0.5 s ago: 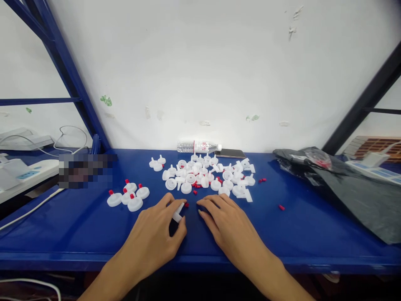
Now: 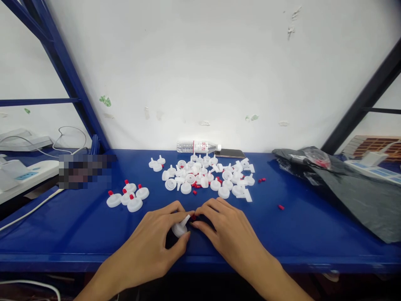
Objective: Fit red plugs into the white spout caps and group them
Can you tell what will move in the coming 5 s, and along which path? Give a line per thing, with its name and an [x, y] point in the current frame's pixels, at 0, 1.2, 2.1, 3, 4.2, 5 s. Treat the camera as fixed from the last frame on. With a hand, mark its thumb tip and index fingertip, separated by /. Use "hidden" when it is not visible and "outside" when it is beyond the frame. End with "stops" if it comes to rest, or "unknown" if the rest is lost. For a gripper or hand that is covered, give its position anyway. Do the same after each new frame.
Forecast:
white spout cap: [180, 227] [187, 221] [191, 227] [126, 196] hidden hidden
white spout cap: [157, 166] [157, 166] [157, 166] [157, 166] [207, 192] [208, 208]
small red plug: [193, 217] hidden [194, 219] [125, 189] hidden hidden
left hand: [187, 230]/[192, 232] [190, 230]/[197, 200] [191, 233]/[202, 212] [125, 188]/[127, 188] [202, 179]/[196, 186] [168, 164]/[167, 159]
right hand: [196, 221]/[195, 218] [199, 220]/[190, 222] [195, 221]/[195, 212] [193, 223]/[191, 211] [200, 211]/[208, 181] [201, 216]/[198, 203]

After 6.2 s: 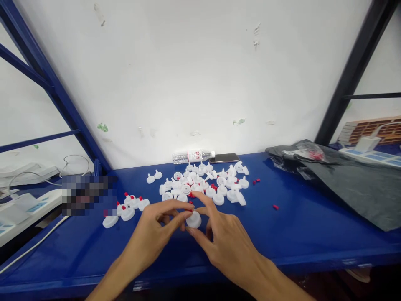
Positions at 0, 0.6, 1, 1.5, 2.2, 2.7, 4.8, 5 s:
white spout cap: [194, 219] [130, 229] [131, 224] stops
white spout cap: [150, 179] [150, 179] [150, 179] [150, 179] [205, 214] [206, 213] [111, 219] [111, 219]
small red plug: [192, 211] [128, 222] [128, 220] stops
small red plug: hidden hidden hidden hidden hidden [191, 196] [107, 214] [107, 214]
left hand: [191, 213]/[195, 210] [129, 228]/[130, 223] [131, 215]/[130, 217] [150, 173]/[146, 171] [203, 202]/[205, 205] [188, 205]/[189, 208] [106, 216]/[115, 206] [155, 172]/[154, 167]
right hand: [192, 227]/[190, 194] [193, 224]/[190, 195] [195, 224]/[189, 197] [195, 225]/[188, 203] [197, 216]/[195, 192] [203, 215]/[200, 191] [198, 222]/[191, 195] [198, 221]/[192, 196]

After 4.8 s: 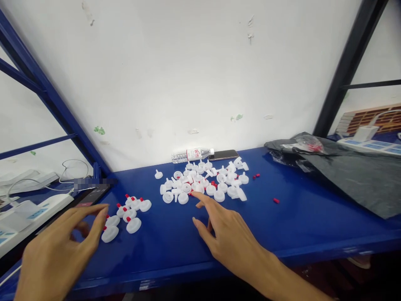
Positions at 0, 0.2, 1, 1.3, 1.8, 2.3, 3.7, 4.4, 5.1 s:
white spout cap: [159, 175] [159, 175] [207, 204] [211, 205] [211, 207] [209, 210] [142, 192] stops
white spout cap: [168, 197] [168, 197] [168, 197] [168, 197] [168, 197] [168, 197] [168, 197] [168, 196] [183, 229]
small red plug: hidden hidden hidden hidden [195, 194] [201, 200] [141, 187] stops
left hand: [107, 218]/[116, 208] [155, 173]/[154, 168] [207, 194]/[209, 200] [195, 190]/[197, 192] [192, 191]/[193, 193] [198, 202]/[205, 203] [145, 188]/[143, 186] [172, 196]/[169, 190] [187, 232]/[187, 222]
right hand: [199, 220]/[191, 194] [199, 219]/[192, 194] [201, 210]/[199, 199] [213, 211]/[211, 206] [213, 212]/[211, 208] [211, 214]/[209, 211] [205, 220]/[199, 204] [210, 218]/[213, 228] [273, 198]/[278, 202]

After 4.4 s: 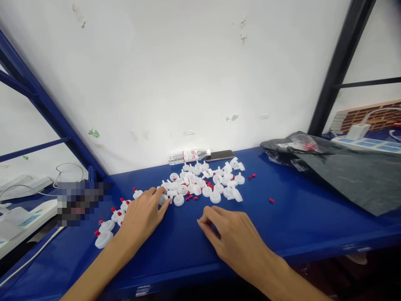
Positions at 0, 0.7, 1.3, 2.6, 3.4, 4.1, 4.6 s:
white spout cap: [163, 199] [176, 233] [170, 229] [176, 240] [171, 244] [143, 227] [139, 226]
white spout cap: [215, 197] [215, 197] [215, 197] [215, 197] [215, 197] [213, 198] [210, 214]
small red plug: hidden [183, 225] [177, 219] hidden [174, 235] [150, 225] [136, 219]
left hand: [167, 199]/[164, 193] [182, 236]/[183, 225] [174, 230]/[178, 210] [181, 244]/[192, 227] [170, 243]/[174, 221] [143, 223]/[147, 219] [135, 221]/[137, 209]
right hand: [205, 221]/[208, 230] [269, 198]/[273, 202] [268, 198]/[263, 196] [186, 227]/[178, 227] [180, 233]/[169, 232] [212, 195]/[209, 190] [206, 211]/[205, 213]

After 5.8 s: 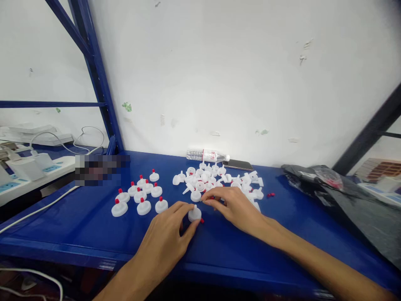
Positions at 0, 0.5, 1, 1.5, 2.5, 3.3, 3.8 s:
white spout cap: [195, 214] [193, 214] [195, 214] [154, 220] [142, 200] stops
white spout cap: [195, 196] [195, 196] [195, 196] [195, 196] [200, 196] [204, 213] [200, 208]
small red plug: [202, 200] [200, 202] [199, 204] [154, 212] [141, 193] stops
small red plug: hidden hidden hidden hidden [214, 191] [208, 202] [206, 201]
left hand: [196, 217]/[198, 210] [193, 218]/[200, 208] [195, 219]/[201, 199] [152, 226]/[156, 211] [199, 195]/[197, 197] [205, 217]/[203, 211] [199, 213]/[203, 207]
right hand: [205, 201]/[200, 203] [202, 204]/[195, 205] [199, 205]/[196, 189] [201, 216]/[201, 218] [214, 192]/[211, 188] [208, 206]/[202, 203] [205, 203]/[198, 204]

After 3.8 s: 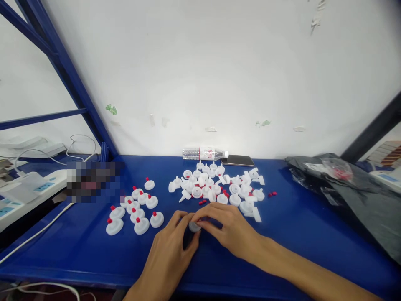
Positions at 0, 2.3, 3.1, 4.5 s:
white spout cap: [195, 225] [128, 183] [128, 186] [128, 186]
white spout cap: [185, 194] [185, 194] [187, 195] [186, 232]
small red plug: [199, 222] [124, 176] [125, 182] [125, 182]
left hand: [195, 229]/[199, 220] [139, 179]/[128, 179] [190, 201]/[193, 191] [197, 240]/[196, 220]
right hand: [198, 223]/[190, 225] [225, 216]/[205, 221] [220, 198]/[210, 197] [212, 212]/[210, 216]

